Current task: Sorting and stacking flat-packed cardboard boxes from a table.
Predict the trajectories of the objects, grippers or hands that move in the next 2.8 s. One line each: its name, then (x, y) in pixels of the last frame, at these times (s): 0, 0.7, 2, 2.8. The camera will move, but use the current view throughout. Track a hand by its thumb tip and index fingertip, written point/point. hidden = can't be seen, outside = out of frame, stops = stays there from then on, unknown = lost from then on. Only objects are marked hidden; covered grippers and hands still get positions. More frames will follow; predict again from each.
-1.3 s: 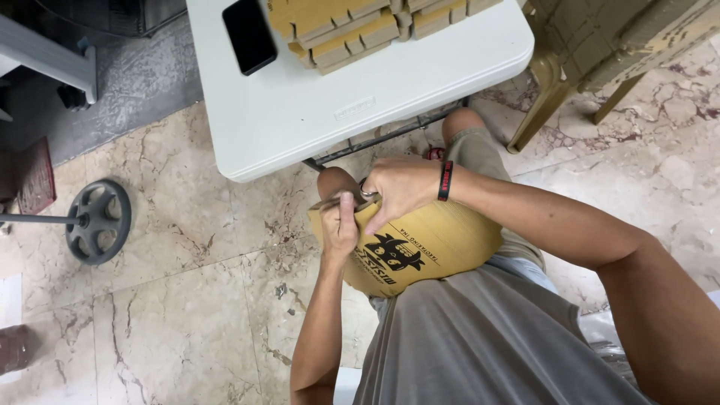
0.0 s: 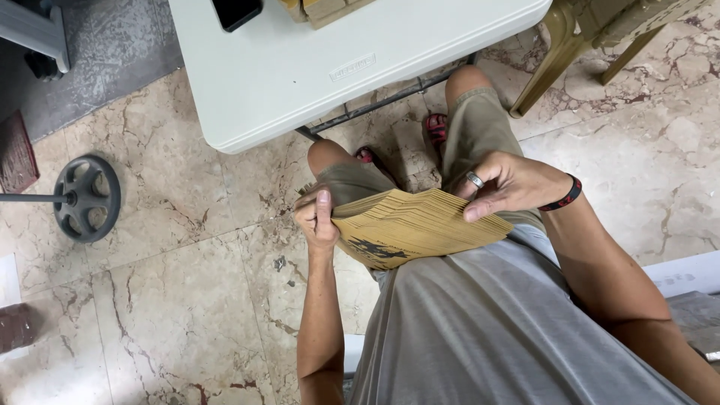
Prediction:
right hand: (461, 222)/(457, 221) (456, 213)/(461, 218) (456, 207)/(433, 184) (453, 214)/(428, 186)

